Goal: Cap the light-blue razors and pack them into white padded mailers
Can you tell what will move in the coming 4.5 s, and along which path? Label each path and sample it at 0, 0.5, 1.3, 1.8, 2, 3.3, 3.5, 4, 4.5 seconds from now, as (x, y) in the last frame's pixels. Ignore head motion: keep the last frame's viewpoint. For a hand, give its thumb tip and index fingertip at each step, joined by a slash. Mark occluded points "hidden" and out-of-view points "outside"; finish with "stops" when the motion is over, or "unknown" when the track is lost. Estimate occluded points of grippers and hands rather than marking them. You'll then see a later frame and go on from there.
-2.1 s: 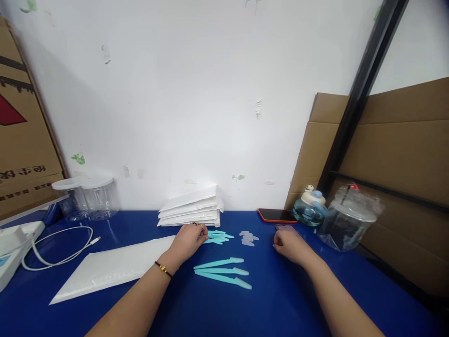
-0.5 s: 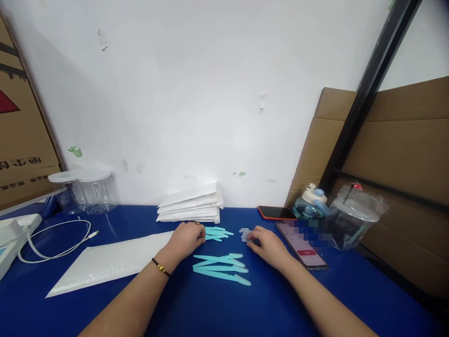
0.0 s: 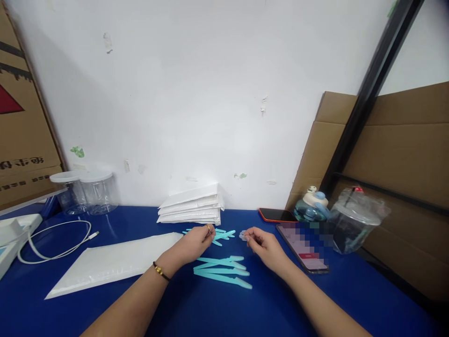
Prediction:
light-blue razor: (214, 241) (226, 237) (227, 254) (220, 260) (220, 260) (220, 260) (220, 260) hidden hidden
light-blue razor: hidden hidden hidden (210, 242) (213, 247) (220, 237) (220, 237) (218, 254) (218, 254)
clear razor cap: (246, 235) (243, 238) (238, 256) hidden hidden hidden hidden hidden hidden
clear razor cap: hidden hidden hidden hidden (248, 237) (235, 235) (232, 237) (235, 254) hidden
left hand: (213, 234)/(212, 241) (221, 239)/(217, 245) (226, 254)/(222, 257) (210, 247)/(211, 241) (209, 246)/(209, 246) (211, 238)/(215, 237) (213, 239)/(217, 239) (208, 239)/(210, 237) (206, 239)/(206, 241)
right hand: (248, 237)/(246, 241) (248, 240)/(244, 237) (245, 249)/(241, 247) (251, 243)/(248, 247) (249, 241)/(244, 235) (237, 236)/(235, 239) (233, 239)/(232, 242) (249, 233)/(247, 234) (253, 239)/(254, 240)

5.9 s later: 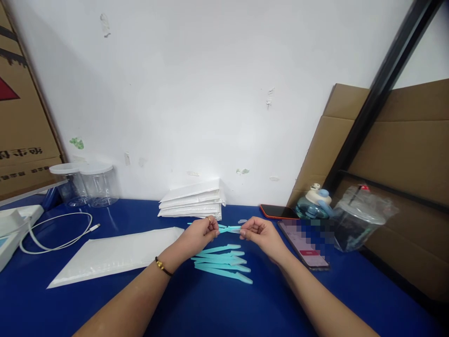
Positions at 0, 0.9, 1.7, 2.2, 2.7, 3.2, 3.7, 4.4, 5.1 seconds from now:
light-blue razor: (226, 228) (224, 228) (225, 230) (223, 248) (221, 248) (221, 248) hidden hidden hidden
light-blue razor: hidden hidden hidden (222, 229) (221, 229) (221, 236) stops
light-blue razor: hidden hidden hidden hidden (216, 225) (216, 225) (216, 225) (214, 231) (222, 237)
clear razor cap: (242, 229) (244, 222) (240, 230) (236, 246) hidden hidden hidden hidden hidden
clear razor cap: hidden hidden hidden (253, 224) (252, 224) (240, 236) (234, 240) (236, 239) hidden
clear razor cap: (242, 221) (242, 221) (242, 221) (242, 221) (242, 221) (242, 221) (242, 221) (239, 230) (233, 236)
left hand: (218, 232)/(217, 233) (217, 231)/(215, 233) (218, 231)/(216, 232) (216, 236)/(216, 235) (211, 234)/(214, 229) (211, 235)/(210, 237) (215, 239)/(214, 240) (203, 230)/(204, 232) (214, 235)/(214, 237)
right hand: (242, 231)/(245, 231) (249, 227)/(243, 221) (245, 232)/(240, 231) (243, 244)/(242, 247) (253, 226)/(250, 226) (243, 236)/(240, 235) (235, 240)/(234, 239) (242, 228)/(240, 232) (234, 235)/(232, 239)

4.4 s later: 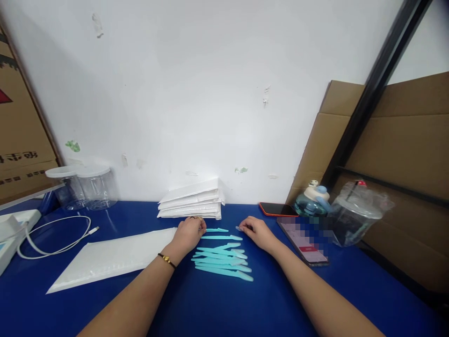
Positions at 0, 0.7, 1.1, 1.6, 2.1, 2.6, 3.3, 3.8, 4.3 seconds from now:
white padded mailer: (115, 258) (115, 258) (115, 258) (115, 258) (115, 258) (143, 251) (162, 256) (174, 267) (154, 254)
bunch of light-blue razors: hidden hidden (226, 255) (229, 256) (227, 240) (235, 237) (235, 245) (257, 262) (252, 240)
light-blue razor: (214, 230) (222, 236) hidden hidden hidden hidden hidden hidden hidden
clear razor cap: (239, 228) (233, 235) hidden hidden hidden hidden hidden hidden hidden
left hand: (203, 229)/(204, 231) (214, 234)/(214, 237) (219, 274)/(221, 244) (221, 264)/(223, 255) (171, 274)/(189, 217) (170, 249)/(184, 227) (186, 267)/(204, 238) (205, 260)/(209, 240) (200, 244)/(206, 213)
right hand: (242, 226)/(240, 230) (234, 234)/(232, 237) (234, 274)/(228, 245) (238, 262)/(230, 253) (243, 245)/(236, 241) (252, 240)/(246, 239) (251, 250)/(245, 251) (278, 286)/(267, 282) (264, 258)/(259, 257)

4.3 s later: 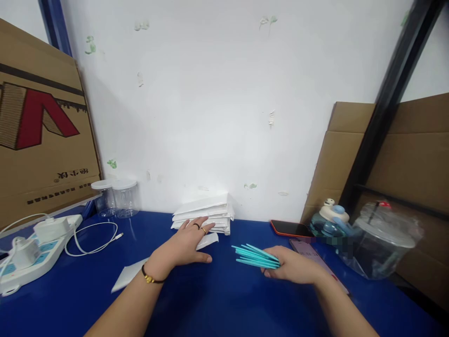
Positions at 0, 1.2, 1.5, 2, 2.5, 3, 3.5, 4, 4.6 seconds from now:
white padded mailer: (167, 259) (193, 282) (194, 270) (202, 265) (206, 264) (210, 262) (211, 250) (202, 229) (216, 244)
bunch of light-blue razors: (258, 257) (256, 256) (253, 262) (255, 255) (251, 255) (246, 250) (236, 232) hidden hidden
left hand: (207, 256)/(214, 227) (198, 315)/(219, 246) (203, 294)/(223, 243) (207, 282)/(226, 242) (211, 282)/(231, 244) (213, 278)/(231, 242) (218, 259)/(226, 222) (208, 229)/(192, 196) (208, 223)/(215, 223)
right hand: (270, 278)/(265, 277) (273, 265)/(269, 267) (273, 264)/(267, 266) (274, 258)/(267, 257) (269, 247)/(263, 248) (259, 241)/(255, 245) (240, 222)/(230, 222) (217, 195)/(217, 180) (227, 213)/(222, 200)

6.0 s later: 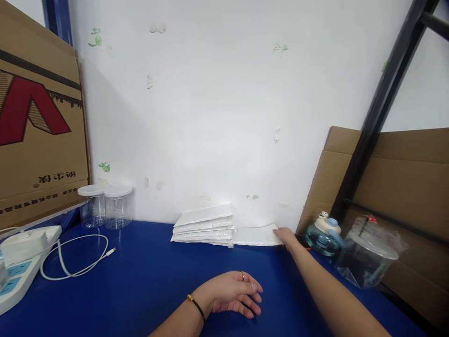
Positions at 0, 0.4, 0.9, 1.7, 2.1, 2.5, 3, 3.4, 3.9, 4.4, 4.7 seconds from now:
white padded mailer: (204, 215) (204, 215) (204, 217) (218, 248) (221, 250) (197, 236) (158, 220) (159, 250) (145, 275) (149, 272) (149, 272)
bunch of light-blue razors: hidden hidden hidden hidden hidden (242, 272) (233, 275) (227, 278) (238, 273) (249, 282) (244, 287)
left hand: (261, 287)/(261, 292) (258, 281)/(256, 279) (213, 229)/(225, 229) (210, 225)/(201, 211) (213, 226)/(204, 213) (185, 211)/(181, 203) (148, 197)/(150, 190) (184, 261)/(190, 220) (197, 293)/(203, 247) (255, 296)/(244, 258) (248, 308)/(239, 259)

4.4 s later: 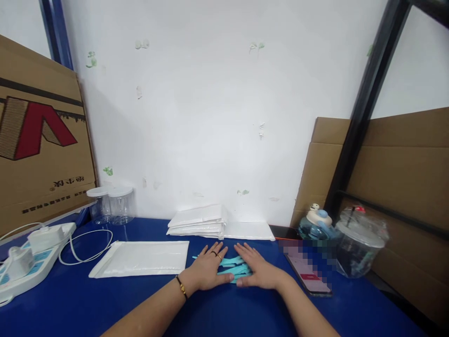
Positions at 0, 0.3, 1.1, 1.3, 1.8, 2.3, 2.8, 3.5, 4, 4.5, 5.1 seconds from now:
bunch of light-blue razors: (232, 269) (226, 273) (223, 276) (224, 275) (226, 284) stops
light-blue razor: hidden hidden hidden hidden (223, 258) (223, 257) (222, 253) (219, 248) stops
light-blue razor: hidden hidden hidden hidden hidden hidden (221, 268) (223, 263) (219, 253) stops
light-blue razor: hidden hidden hidden hidden hidden hidden hidden (216, 268) (216, 268) (218, 267) (215, 257)
clear razor cap: hidden hidden hidden hidden hidden hidden hidden (233, 262) (240, 253) hidden hidden
clear razor cap: hidden hidden hidden hidden hidden hidden hidden hidden (229, 271) (230, 270) (245, 256)
left hand: (233, 280)/(229, 248) (226, 290)/(224, 250) (222, 269)/(219, 250) (219, 266)/(221, 246) (210, 258)/(212, 258) (210, 255)/(211, 258) (209, 251)/(209, 255) (216, 261)/(214, 264) (209, 252)/(210, 256) (207, 266)/(209, 266) (203, 252)/(205, 256)
right hand: (241, 286)/(236, 246) (231, 301)/(229, 251) (228, 282)/(231, 252) (224, 283)/(228, 252) (239, 257)/(236, 257) (240, 257)/(238, 259) (243, 254)/(242, 258) (233, 262)/(231, 264) (243, 255)/(241, 258) (240, 258)/(237, 260) (248, 256)/(247, 259)

